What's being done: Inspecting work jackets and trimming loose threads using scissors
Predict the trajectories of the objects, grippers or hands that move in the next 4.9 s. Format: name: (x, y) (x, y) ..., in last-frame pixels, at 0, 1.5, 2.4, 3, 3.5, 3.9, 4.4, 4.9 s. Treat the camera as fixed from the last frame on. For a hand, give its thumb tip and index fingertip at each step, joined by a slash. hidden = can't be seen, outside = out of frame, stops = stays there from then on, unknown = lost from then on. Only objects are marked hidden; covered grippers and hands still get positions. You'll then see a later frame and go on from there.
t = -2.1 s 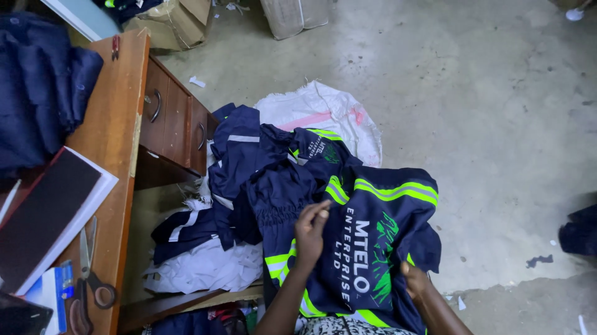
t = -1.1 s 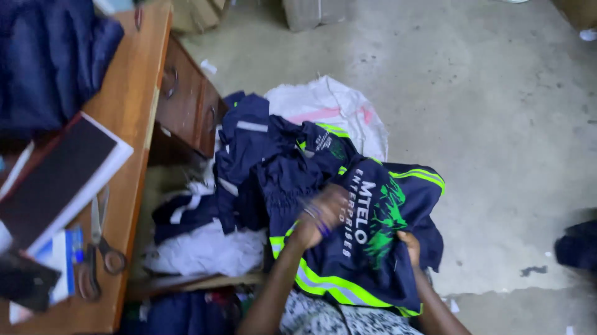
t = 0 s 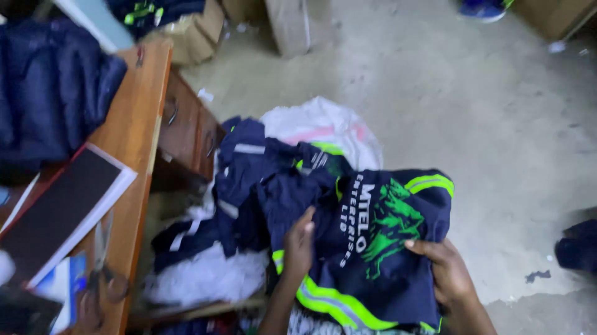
navy work jacket with neon stripes and green logo: (364, 247) (312, 255) (319, 253) (319, 256) (321, 241) (328, 241) (312, 248) (304, 245)
white embroidery backing sheet: hidden (294, 243) (293, 244) (298, 230) (329, 221) (352, 213) (332, 255) (322, 248)
small purple thread snips: hidden (222, 281) (234, 252) hidden hidden hidden hidden hidden
left hand: (314, 233)/(316, 214) (242, 268)/(242, 264) (239, 250)/(242, 247) (243, 235)/(244, 234) (271, 259)/(276, 233) (291, 313)/(297, 308) (273, 247)/(280, 220) (300, 245)/(308, 238)
right hand: (403, 246)/(400, 231) (334, 196)/(330, 173) (324, 233)/(325, 227) (312, 238)/(308, 228) (326, 209)/(326, 204) (346, 173)/(342, 169) (336, 248)/(332, 242) (320, 242)/(313, 237)

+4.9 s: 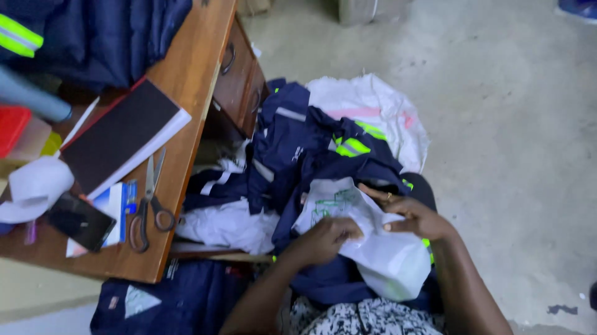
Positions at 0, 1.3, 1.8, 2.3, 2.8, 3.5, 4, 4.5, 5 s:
navy work jacket with neon stripes and green logo: (354, 233) (374, 260) (371, 270) (366, 264) (375, 264) (380, 267) (378, 267) (337, 245) (336, 249)
white embroidery backing sheet: (373, 240) (378, 213) (372, 218) (386, 223) (389, 226) (380, 229) (393, 230) (392, 215) (383, 218)
small purple thread snips: hidden (282, 189) (289, 245) (352, 277) (325, 256) (291, 229) (300, 197) (138, 258) (167, 164)
left hand: (346, 230)/(355, 226) (302, 193)/(297, 195) (295, 235)/(290, 223) (349, 276)/(360, 265) (302, 244)/(306, 260) (305, 222)/(314, 215) (310, 185)/(318, 175) (150, 253)/(128, 240) (173, 171)/(165, 168)
right hand: (377, 235)/(371, 228) (316, 250)/(325, 226) (307, 259)/(318, 233) (332, 231)/(336, 227) (326, 254)/(322, 229) (318, 266)/(322, 256) (335, 249)/(328, 244) (351, 230)/(356, 243) (328, 242)/(329, 238)

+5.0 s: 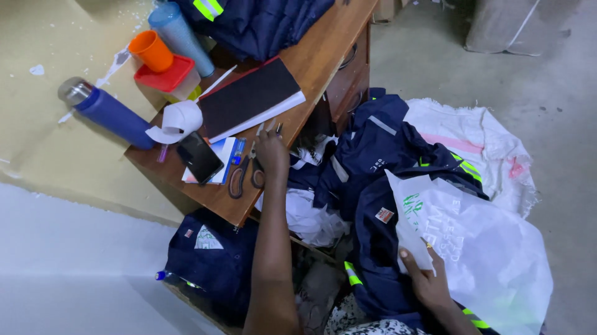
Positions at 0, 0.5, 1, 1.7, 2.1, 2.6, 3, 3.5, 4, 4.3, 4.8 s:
navy work jacket with neon stripes and green logo: (410, 261) (406, 263) (423, 267) (430, 260) (435, 260) (435, 256) (436, 257) (429, 257) (439, 264) (440, 263) (427, 265)
white embroidery backing sheet: (476, 249) (476, 249) (482, 247) (483, 220) (488, 220) (489, 221) (492, 226) (482, 233) (486, 242) (486, 244) (478, 269)
large scissors with dark handles: (250, 158) (253, 153) (249, 161) (390, 229) (394, 249) (397, 266) (402, 257) (399, 253) (365, 224) (353, 239) (352, 267)
left hand: (279, 138)/(273, 133) (262, 171)/(247, 177) (247, 184)/(242, 194) (402, 258)/(398, 250) (396, 283)/(394, 279) (398, 300)/(398, 288) (403, 281)/(391, 281) (404, 271)/(392, 273) (339, 232)/(331, 230) (325, 251)/(323, 250) (319, 286)/(312, 282)
right hand: (405, 250)/(405, 248) (406, 246)/(403, 236) (423, 235)/(420, 248) (427, 197)/(432, 229) (438, 195)/(441, 222) (437, 197)/(432, 213) (438, 209)/(429, 209) (422, 227)/(416, 228) (512, 221)/(456, 194) (442, 216)/(441, 205) (414, 265)/(421, 244)

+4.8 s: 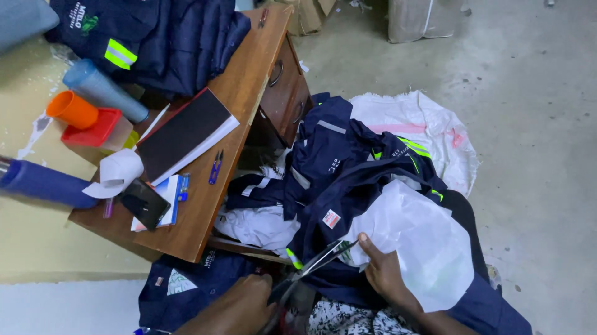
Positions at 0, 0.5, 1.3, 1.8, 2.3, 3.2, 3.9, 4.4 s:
navy work jacket with neon stripes and green logo: (373, 251) (377, 251) (380, 244) (372, 236) (375, 236) (371, 237) (475, 222) (470, 237)
white embroidery backing sheet: (415, 242) (415, 241) (410, 245) (405, 240) (407, 238) (407, 230) (447, 238) (448, 253)
large scissors with dark handles: (300, 274) (321, 265) (346, 250) (346, 236) (350, 230) (346, 268) (454, 180) (416, 207)
left hand: (273, 303)/(267, 301) (301, 295)/(294, 294) (327, 275)/(316, 276) (328, 263)/(315, 266) (336, 249)/(325, 249) (356, 287)/(350, 280) (429, 197)/(432, 179) (415, 229)/(405, 221)
right hand: (364, 254)/(362, 234) (371, 252)/(369, 236) (367, 259)/(365, 255) (352, 253)/(352, 252) (349, 249)/(355, 256) (424, 218)/(438, 208) (447, 276)/(457, 279) (474, 290)/(485, 278)

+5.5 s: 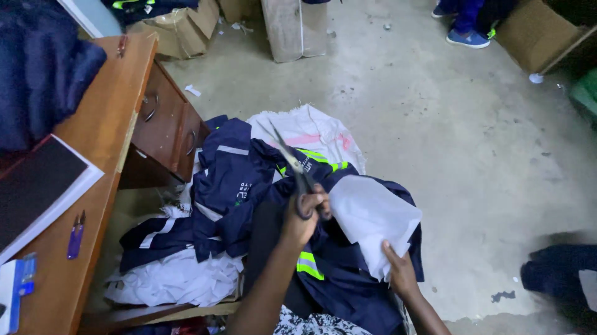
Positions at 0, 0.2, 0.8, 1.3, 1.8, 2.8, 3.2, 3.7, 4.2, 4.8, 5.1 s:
navy work jacket with neon stripes and green logo: (359, 247) (359, 246) (359, 247) (354, 245) (341, 230) (332, 218) (335, 220) (336, 218) (338, 219) (342, 215) (342, 222)
white embroidery backing sheet: (373, 219) (370, 216) (360, 223) (347, 241) (355, 197) (350, 192) (356, 198) (353, 207) (347, 210) (374, 196) (372, 209)
large scissors with dark handles: (298, 172) (320, 215) (296, 186) (307, 207) (333, 262) (327, 252) (330, 247) (327, 241) (317, 240) (310, 233) (331, 245)
left hand: (325, 198)/(320, 193) (329, 245)/(327, 236) (326, 211)/(320, 204) (327, 238)/(321, 229) (335, 297)/(331, 294) (331, 288)/(325, 286) (337, 280)/(329, 276) (338, 267)/(332, 264) (318, 259)/(314, 264) (301, 254)/(295, 247) (333, 274)/(336, 277)
right hand: (384, 242)/(387, 230) (381, 242)/(382, 233) (374, 257)/(379, 242) (356, 273)/(363, 263) (357, 224)/(351, 222) (346, 222)/(349, 210) (346, 233)/(353, 221) (341, 245)/(351, 232) (341, 248)/(339, 253) (372, 227)/(372, 211) (382, 233)/(383, 220)

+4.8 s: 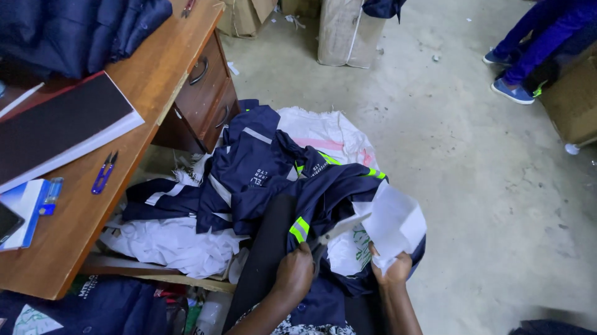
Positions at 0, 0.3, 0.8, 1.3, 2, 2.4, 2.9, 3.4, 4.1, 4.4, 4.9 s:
navy work jacket with neon stripes and green logo: (354, 233) (352, 240) (353, 240) (351, 240) (350, 237) (350, 237) (344, 241) (350, 241) (354, 239) (352, 241) (339, 246)
white embroidery backing sheet: (394, 223) (387, 236) (386, 259) (390, 276) (274, 263) (195, 228) stops
large scissors with dark handles: (322, 242) (343, 260) (355, 248) (343, 239) (241, 229) (170, 220) (260, 245) (289, 273) (296, 283) (306, 286) (312, 269)
left hand: (308, 260)/(304, 252) (339, 290)/(340, 294) (357, 278)/(363, 280) (349, 267)/(344, 260) (268, 251)/(261, 238) (184, 225)/(165, 228) (255, 266)/(253, 267) (264, 300)/(261, 295) (271, 313)/(270, 313) (283, 322)/(279, 321) (309, 305)/(306, 299)
right hand: (384, 253)/(388, 238) (392, 262)/(396, 250) (402, 291)/(408, 283) (379, 280)/(390, 279) (266, 287)/(269, 262) (326, 275)/(331, 267) (344, 277)/(342, 266) (347, 275)/(346, 257) (345, 265)/(348, 264) (350, 235)/(365, 244) (337, 235)/(337, 239)

